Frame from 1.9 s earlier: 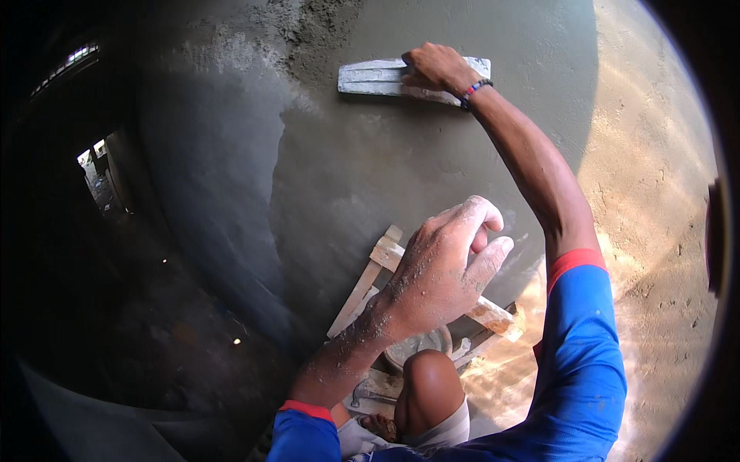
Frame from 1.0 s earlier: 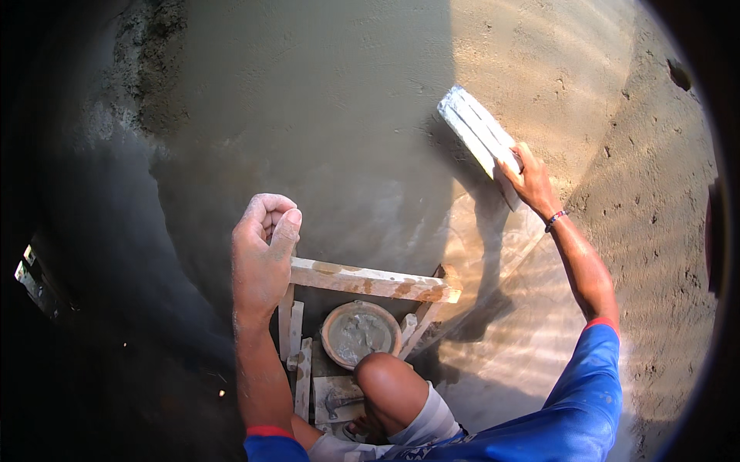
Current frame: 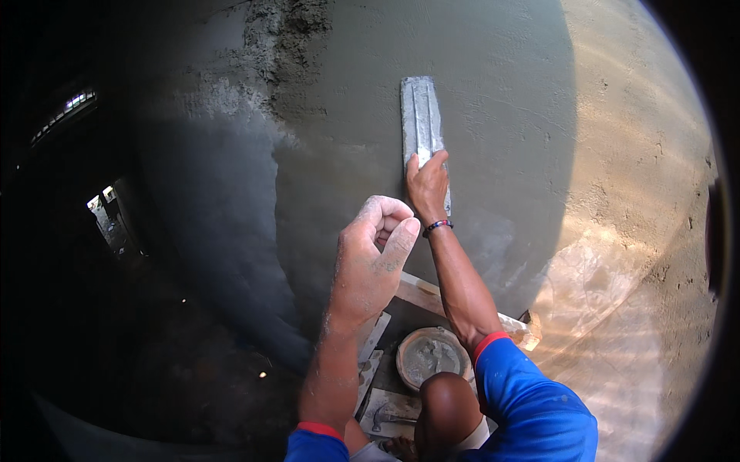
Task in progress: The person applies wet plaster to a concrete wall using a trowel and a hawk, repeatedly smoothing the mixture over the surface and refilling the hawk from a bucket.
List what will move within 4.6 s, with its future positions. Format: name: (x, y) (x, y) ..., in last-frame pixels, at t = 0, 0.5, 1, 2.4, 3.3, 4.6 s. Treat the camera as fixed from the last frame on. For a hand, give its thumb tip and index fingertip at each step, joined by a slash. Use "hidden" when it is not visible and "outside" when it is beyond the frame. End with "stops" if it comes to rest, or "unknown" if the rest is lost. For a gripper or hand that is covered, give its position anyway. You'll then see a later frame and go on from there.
long rectangular metal plastering trowel: (424, 141) (444, 179) (642, 200) (410, 241) (631, 72) (348, 277)
left hand: (413, 220)/(409, 216) (421, 232)/(419, 226) (382, 217)/(380, 217) (338, 217)/(338, 212) (304, 211)/(308, 211) (346, 280)/(353, 287)
right hand: (416, 157)/(436, 160) (438, 194)/(449, 189) (641, 190)/(639, 201) (402, 235)/(404, 230) (624, 57)/(632, 74) (476, 333)/(465, 323)

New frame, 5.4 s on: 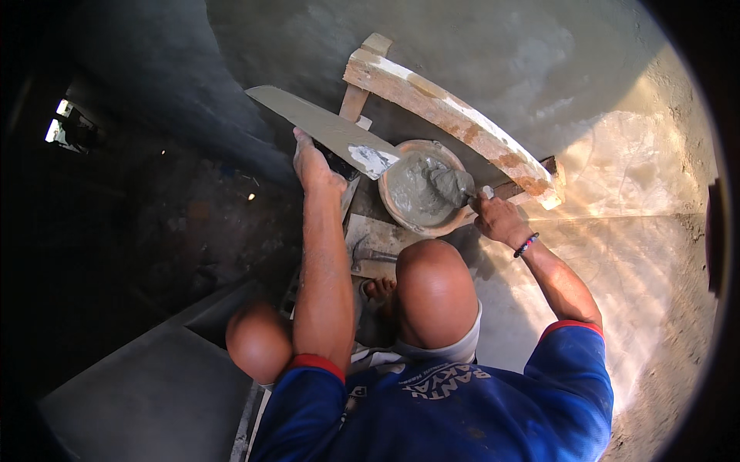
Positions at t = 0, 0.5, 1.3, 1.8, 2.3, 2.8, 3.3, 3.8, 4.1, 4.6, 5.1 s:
long rectangular metal plastering trowel: (328, 131) (337, 155) (366, 182) (399, 186) (395, 197) (383, 195) (380, 163) (541, 96) (615, 138) (679, 116) hidden
small wooden-handled bucket trowel: (465, 192) (444, 214) (430, 217) (466, 199) (461, 218) (479, 211) (450, 212) (507, 214) (507, 214) (507, 214) hidden
left hand: (297, 129)/(315, 126) (312, 145)/(335, 141) (354, 178)/(368, 174) (392, 183)/(401, 177) (385, 193)/(400, 180) (378, 190)/(387, 180) (361, 158)/(383, 136) (537, 86)/(547, 81) (613, 130)/(615, 123) (661, 102)/(673, 130) unknown
right hand: (478, 221)/(480, 202) (457, 220)/(461, 225) (447, 245)/(441, 235) (487, 246)/(487, 223) (477, 258)/(480, 228) (492, 261)/(497, 236) (455, 228)/(456, 215) (550, 235)/(553, 216) (610, 256)/(615, 236) unknown

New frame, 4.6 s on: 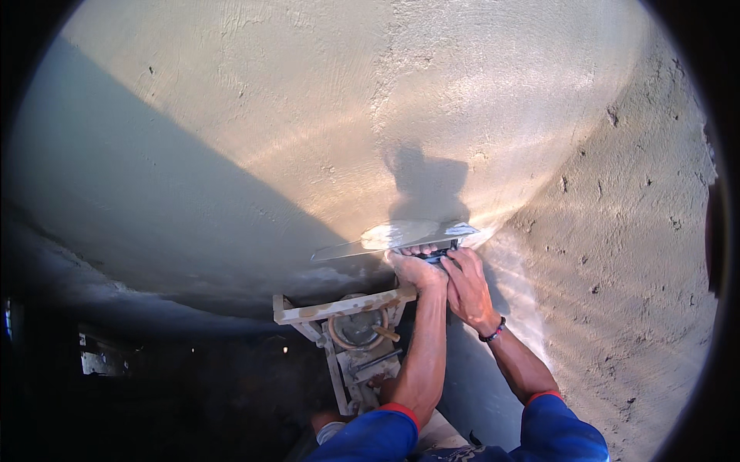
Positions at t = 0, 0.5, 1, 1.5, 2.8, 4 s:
long rectangular metal plastering trowel: (399, 241) (410, 124) outside hidden (382, 228) hidden
left hand: (386, 244)/(405, 249) (414, 130)/(439, 143) unknown
right hand: (454, 279)/(450, 256) (489, 179)/(482, 136) unknown

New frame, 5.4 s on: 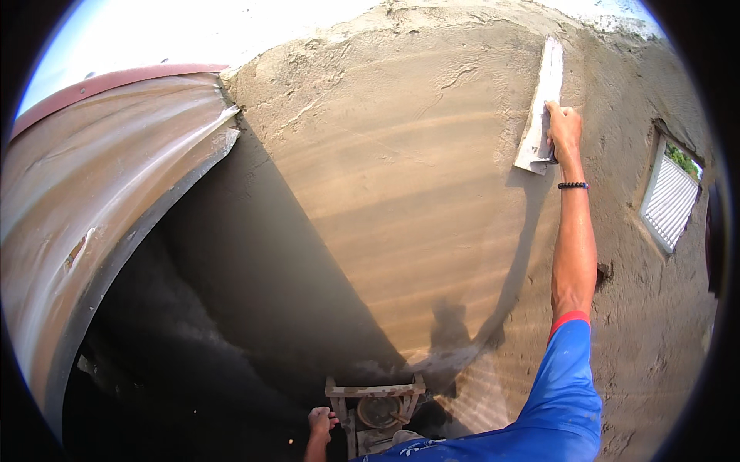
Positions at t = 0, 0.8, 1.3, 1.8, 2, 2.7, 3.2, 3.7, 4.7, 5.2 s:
long rectangular metal plastering trowel: (541, 109) (389, 168) (336, 208) (505, 86) (418, 159) (533, 138) (430, 307) (504, 180) (457, 261) (400, 348)
left hand: (326, 409)/(328, 410) (316, 427)/(319, 428) (314, 424)/(317, 425) (321, 436)/(323, 438) (324, 428)/(326, 430) (325, 435)/(327, 437) (328, 435)/(329, 438) (351, 431)/(353, 433) (354, 439)/(357, 440) (355, 427)/(358, 428)
right hand: (542, 101)/(549, 114) (405, 178)/(417, 161) (340, 219)/(341, 206) (491, 61)/(500, 55) (434, 168)/(442, 150) (520, 104)/(528, 95) (434, 320)/(437, 308) (483, 139)/(493, 123) (456, 261)/(464, 244) (405, 357)/(409, 351)

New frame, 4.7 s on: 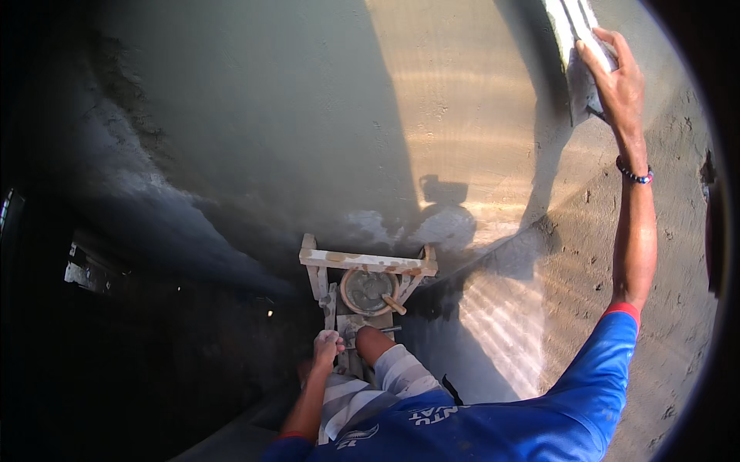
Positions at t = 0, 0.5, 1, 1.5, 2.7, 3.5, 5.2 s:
long rectangular metal plastering trowel: (576, 52) (424, 198) (516, 89) (383, 207) (407, 152) (379, 207) (314, 307)
small wooden-handled bucket trowel: (386, 299) (386, 299) (386, 299) (386, 299) (386, 299) hidden (386, 276)
left hand: (335, 333)/(338, 334) (338, 312)/(341, 314) (343, 296)/(346, 296) (364, 264)/(366, 258) (352, 293)/(354, 286) (380, 285)/(381, 277) (309, 303)/(312, 307)
right hand: (579, 47)/(588, 33) (429, 214)/(437, 204) (520, 98)/(535, 83) (390, 220)/(397, 213) (421, 160)/(429, 148) (385, 220)/(394, 211) (399, 289)/(398, 280)

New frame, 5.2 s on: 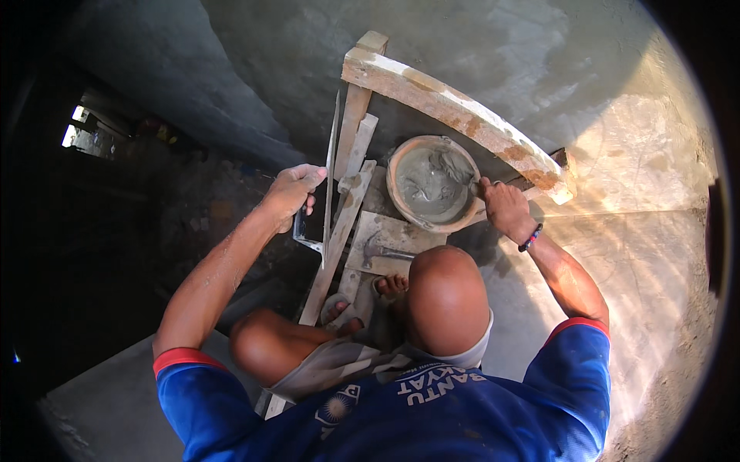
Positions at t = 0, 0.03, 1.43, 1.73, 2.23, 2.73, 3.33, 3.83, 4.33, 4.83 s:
long rectangular metal plastering trowel: (331, 179) (333, 180) (385, 194) (387, 198) (410, 192) (419, 201) (414, 206) (374, 192) (448, 117) (644, 162)
small wooden-handled bucket trowel: (466, 174) (466, 171) (439, 205) (443, 207) (472, 197) (468, 225) (479, 208) (470, 208) (477, 226) (477, 226)
left hand: (323, 168)/(326, 177) (326, 170)/(329, 180) (372, 179)/(384, 192) (378, 186)/(390, 192) (400, 189)/(413, 189) (417, 192)/(436, 183) (404, 203)/(419, 196) (359, 185)/(377, 170) (432, 110)/(467, 101) (645, 155)/(646, 159)
right hand: (485, 203)/(485, 188) (486, 198)/(484, 183) (442, 223)/(441, 219) (449, 235)/(445, 226) (486, 242)/(480, 226) (476, 265)/(482, 234) (485, 264)/(484, 241) (481, 239)/(477, 234) (499, 239)/(497, 221) (657, 225)/(653, 214)

